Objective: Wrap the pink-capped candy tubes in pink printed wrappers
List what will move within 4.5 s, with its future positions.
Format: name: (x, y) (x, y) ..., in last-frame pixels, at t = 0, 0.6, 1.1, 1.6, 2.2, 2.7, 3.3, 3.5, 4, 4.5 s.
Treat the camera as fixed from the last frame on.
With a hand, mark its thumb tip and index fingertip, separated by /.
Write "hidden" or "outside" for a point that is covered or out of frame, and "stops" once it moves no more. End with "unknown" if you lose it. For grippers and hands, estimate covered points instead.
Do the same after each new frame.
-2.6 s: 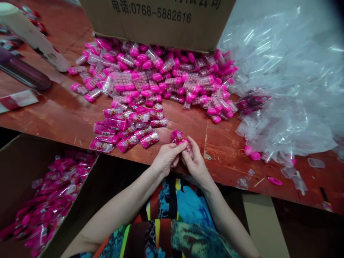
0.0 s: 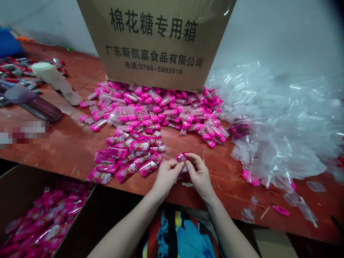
pink-capped candy tube: hidden (187, 126) (181, 147) (189, 156) (187, 165) (186, 171) (179, 169) (180, 169) (179, 167) hidden
pink printed wrapper: (182, 159) (176, 154) (172, 155) (171, 155) (174, 158) (175, 157) (172, 157) (171, 157) (176, 162) hidden
left hand: (186, 162)/(182, 173) (178, 154)/(173, 165) (173, 154)/(170, 165) (173, 154)/(170, 160) (175, 157)/(174, 165) (182, 161)/(178, 173) (180, 164)/(179, 178) (178, 162)/(178, 172) (182, 168)/(181, 181) (152, 157)/(169, 163)
right hand: (187, 162)/(184, 157) (190, 132)/(181, 124) (181, 148)/(182, 142) (188, 157)/(184, 154) (187, 166)/(190, 158) (182, 174)/(187, 160) (182, 175)/(182, 162) (183, 175)/(182, 163) (182, 175)/(183, 163) (184, 150)/(180, 144)

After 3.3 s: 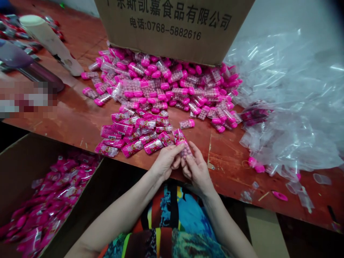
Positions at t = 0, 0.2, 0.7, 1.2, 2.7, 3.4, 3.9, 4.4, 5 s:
pink-capped candy tube: (187, 124) (187, 124) (187, 124) (186, 123) (202, 147) (200, 153) (198, 159) (193, 159) (193, 157)
left hand: (186, 143)/(184, 156) (184, 141)/(183, 151) (188, 147)/(185, 159) (157, 134)/(174, 142) (191, 150)/(188, 153) (192, 148)/(186, 159) (187, 142)/(182, 151) (196, 151)/(190, 163) (194, 149)/(191, 162)
right hand: (187, 154)/(187, 142) (188, 154)/(187, 143) (187, 154)/(188, 144) (191, 130)/(187, 124) (195, 151)/(201, 142) (193, 153)/(197, 145) (193, 163)/(200, 148) (193, 161)/(193, 150) (192, 161)/(194, 148)

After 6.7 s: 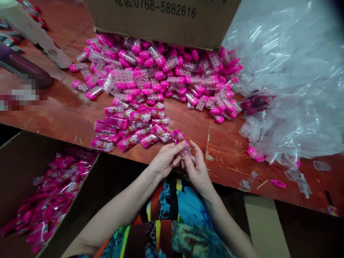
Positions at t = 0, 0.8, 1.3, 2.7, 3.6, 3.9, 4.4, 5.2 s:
pink-capped candy tube: hidden hidden (198, 103) (199, 145) (197, 150) (198, 152) (191, 155) (189, 151)
left hand: (187, 142)/(186, 153) (155, 128)/(166, 139) (172, 152)/(180, 146) (190, 143)/(183, 154) (183, 137)/(178, 147) (184, 137)/(180, 149) (191, 144)/(188, 158) (192, 147)/(187, 158)
right hand: (185, 157)/(189, 141) (204, 125)/(200, 122) (198, 107)/(195, 104) (188, 146)/(194, 142) (198, 152)/(195, 142) (191, 152)/(197, 143) (193, 152)/(192, 144) (187, 157)/(190, 143)

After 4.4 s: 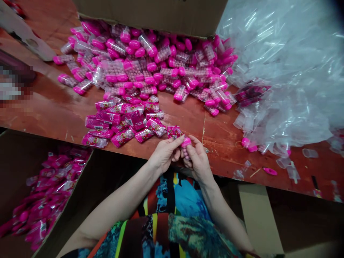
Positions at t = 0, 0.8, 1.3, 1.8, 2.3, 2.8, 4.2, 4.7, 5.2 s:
pink-capped candy tube: (186, 148) (184, 144) (183, 143) (174, 137) hidden hidden hidden hidden hidden
pink-capped candy tube: (181, 94) (181, 94) (181, 94) (181, 94) (179, 94) (181, 114) (206, 133) (198, 134) (196, 129)
pink printed wrapper: hidden hidden hidden hidden (170, 134) (173, 134) (177, 134) (177, 133) (180, 133)
left hand: (186, 136)/(183, 150) (187, 139)/(182, 151) (185, 141)/(181, 153) (179, 140)/(175, 148) (143, 116)/(127, 98) (170, 147)/(178, 139) (181, 132)/(176, 140) (186, 133)/(179, 143) (181, 132)/(177, 141)
right hand: (188, 144)/(187, 137) (182, 150)/(186, 136) (182, 150)/(183, 135) (175, 147)/(175, 133) (185, 93)/(180, 89) (181, 118)/(180, 114) (195, 132)/(196, 125) (184, 136)/(188, 129) (190, 129)/(190, 124)

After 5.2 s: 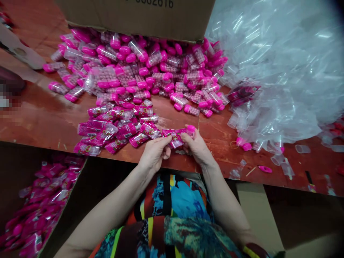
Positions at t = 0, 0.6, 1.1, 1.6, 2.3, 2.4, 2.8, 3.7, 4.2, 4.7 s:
pink-capped candy tube: (189, 133) (183, 146) (179, 145) (175, 146) (174, 145) (174, 145) (174, 145) (173, 147) (170, 145) hidden
pink printed wrapper: (173, 137) (168, 136) (167, 135) (164, 130) (164, 130) (166, 131) (164, 132) (166, 135) (166, 139) hidden
pink printed wrapper: hidden hidden hidden hidden (179, 135) (179, 135) (179, 135) (179, 135) (179, 135) (167, 140)
left hand: (174, 136)/(171, 145) (171, 132)/(169, 143) (177, 137)/(175, 154) (174, 135)/(173, 149) (175, 137)/(174, 148) (177, 137)/(175, 147) (174, 137)/(174, 150) (177, 144)/(179, 151) (176, 142)/(175, 153) (115, 113)/(143, 121)
right hand: (183, 133)/(184, 127) (178, 150)/(186, 137) (181, 147)/(179, 140) (178, 152)/(176, 140) (178, 149)/(178, 143) (176, 150)/(178, 144) (177, 150)/(179, 143) (179, 151)/(179, 143) (175, 149)/(177, 136) (175, 138)/(173, 132)

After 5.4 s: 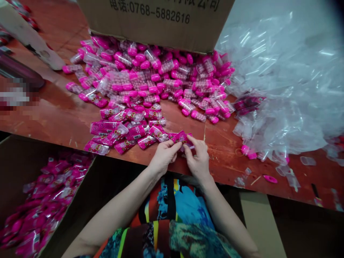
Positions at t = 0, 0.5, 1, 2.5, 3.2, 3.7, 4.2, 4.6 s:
pink-capped candy tube: hidden hidden (186, 101) (186, 144) (191, 146) (198, 141) (201, 152) (199, 150)
pink printed wrapper: (182, 138) (180, 132) (175, 131) (176, 131) (181, 134) (185, 140) stops
left hand: (186, 142)/(181, 150) (186, 134)/(180, 145) (179, 131)/(174, 143) (181, 131)/(184, 143) (183, 138)/(183, 147) (190, 143)/(188, 152) (185, 135)/(180, 145) (185, 137)/(184, 145)
right hand: (186, 145)/(185, 136) (188, 137)/(185, 131) (183, 106)/(184, 101) (189, 142)/(188, 133) (196, 143)/(194, 135) (191, 143)/(198, 133) (205, 147)/(205, 139) (199, 151)/(203, 142)

